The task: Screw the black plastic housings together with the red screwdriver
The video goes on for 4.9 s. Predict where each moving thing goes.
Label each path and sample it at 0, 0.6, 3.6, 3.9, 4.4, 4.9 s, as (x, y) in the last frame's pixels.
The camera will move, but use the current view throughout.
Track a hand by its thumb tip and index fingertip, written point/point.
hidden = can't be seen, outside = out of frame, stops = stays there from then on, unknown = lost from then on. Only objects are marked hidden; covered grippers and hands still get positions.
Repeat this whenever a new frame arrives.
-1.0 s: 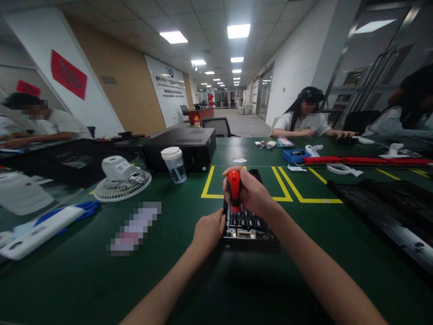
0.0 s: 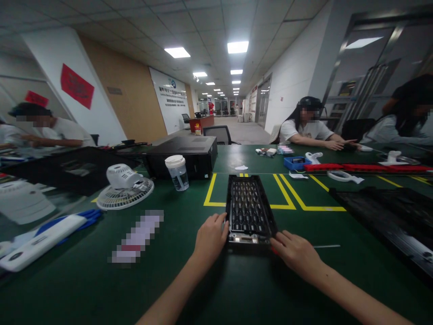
red and black screwdriver: (294, 248) (258, 190) (379, 290) (316, 245) (249, 220) (241, 195)
black lattice plastic housing: (249, 210) (233, 174) (237, 165) stops
black flat plastic housing panel: (395, 231) (395, 231) (362, 243) (333, 232) (282, 227) (271, 226)
left hand: (227, 222)/(228, 215) (233, 230)/(234, 227) (235, 231)/(235, 228) (238, 231)/(235, 228) (237, 238)/(229, 216) unknown
right hand: (282, 243)/(273, 242) (245, 190)/(245, 186) (344, 271)/(329, 262) (284, 245)/(280, 239) (226, 225)/(230, 221) (230, 203)/(236, 197)

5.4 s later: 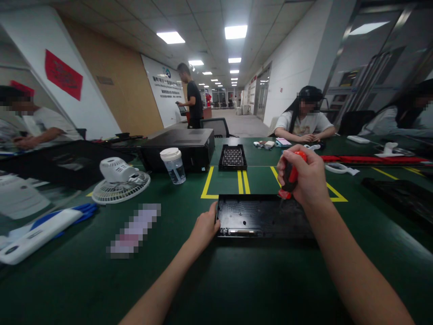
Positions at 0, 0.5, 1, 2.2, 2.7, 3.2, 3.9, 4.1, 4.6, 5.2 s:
red and black screwdriver: (289, 183) (285, 187) (279, 187) (283, 187) (289, 186) (288, 187) (289, 194) (291, 196) (294, 195) (287, 193)
left hand: (218, 220)/(219, 202) (229, 215)/(228, 202) (255, 232)/(255, 225) (243, 218)/(242, 212) (244, 221)/(246, 216) (245, 221)/(247, 216) (246, 223)/(249, 219) (247, 224)/(251, 222) (243, 222)/(248, 216) (224, 213)/(223, 205)
right hand: (286, 153)/(286, 159) (287, 154)/(288, 161) (278, 158)/(279, 165) (287, 155)/(288, 162) (315, 153)/(309, 163) (315, 156)/(307, 167) (320, 167)/(311, 178) (321, 174)/(314, 182) (329, 169)/(316, 180) (292, 172)/(289, 180)

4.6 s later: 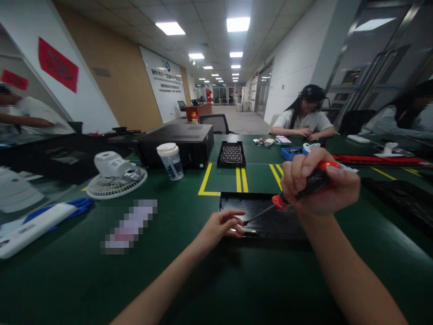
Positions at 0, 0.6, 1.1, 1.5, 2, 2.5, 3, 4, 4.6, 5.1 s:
red and black screwdriver: (292, 193) (285, 190) (272, 197) (269, 199) (267, 200) (270, 202) (274, 201) (270, 201) stops
left hand: (239, 219)/(244, 213) (221, 210)/(219, 202) (223, 214)/(220, 207) (223, 214)/(220, 207) (222, 214)/(219, 207) (221, 213)/(219, 209) (222, 211)/(221, 207) stops
right hand: (331, 165)/(317, 177) (291, 169)/(287, 177) (271, 176)/(269, 184) (266, 181)/(264, 187) (264, 183)/(261, 189) (269, 185)/(265, 190) (273, 182)/(271, 187) (280, 177)/(267, 178) (282, 177)/(272, 177) (278, 177)/(272, 177)

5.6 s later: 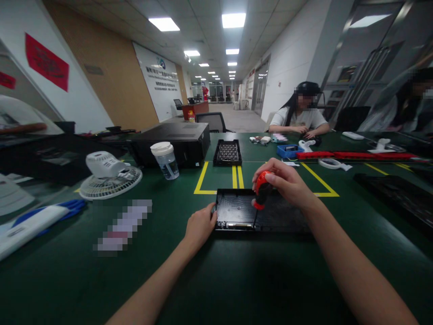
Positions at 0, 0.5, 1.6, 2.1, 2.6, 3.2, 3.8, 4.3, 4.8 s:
right hand: (266, 177)/(264, 176) (263, 179)/(265, 178) (255, 181)/(266, 180) (254, 180)/(270, 181) (252, 181)/(267, 178) (256, 177)/(256, 177) (269, 172)/(256, 176) (266, 172)/(258, 176) (264, 172)/(259, 177)

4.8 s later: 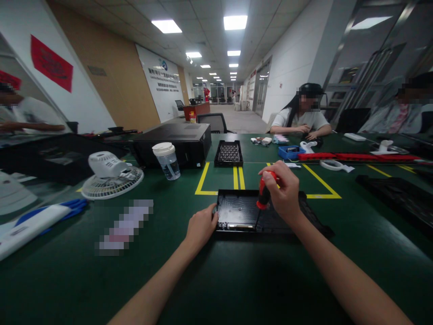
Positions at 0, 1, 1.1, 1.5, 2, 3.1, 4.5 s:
right hand: (266, 173)/(261, 179) (265, 174)/(265, 180) (264, 174)/(264, 178) (263, 173)/(266, 173) (254, 180)/(257, 182) (275, 175)/(263, 177) (272, 174)/(272, 178)

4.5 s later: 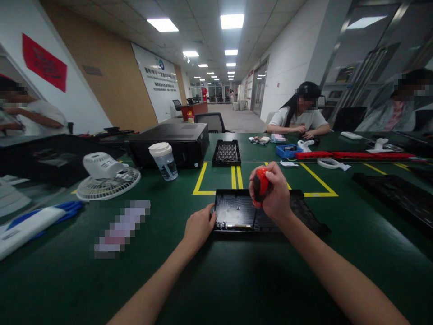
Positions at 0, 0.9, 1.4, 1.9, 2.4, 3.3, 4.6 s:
right hand: (267, 172)/(268, 176) (263, 174)/(268, 178) (260, 174)/(268, 177) (260, 175)/(268, 174) (257, 176)/(267, 173) (254, 177)/(268, 174) (270, 169)/(256, 170)

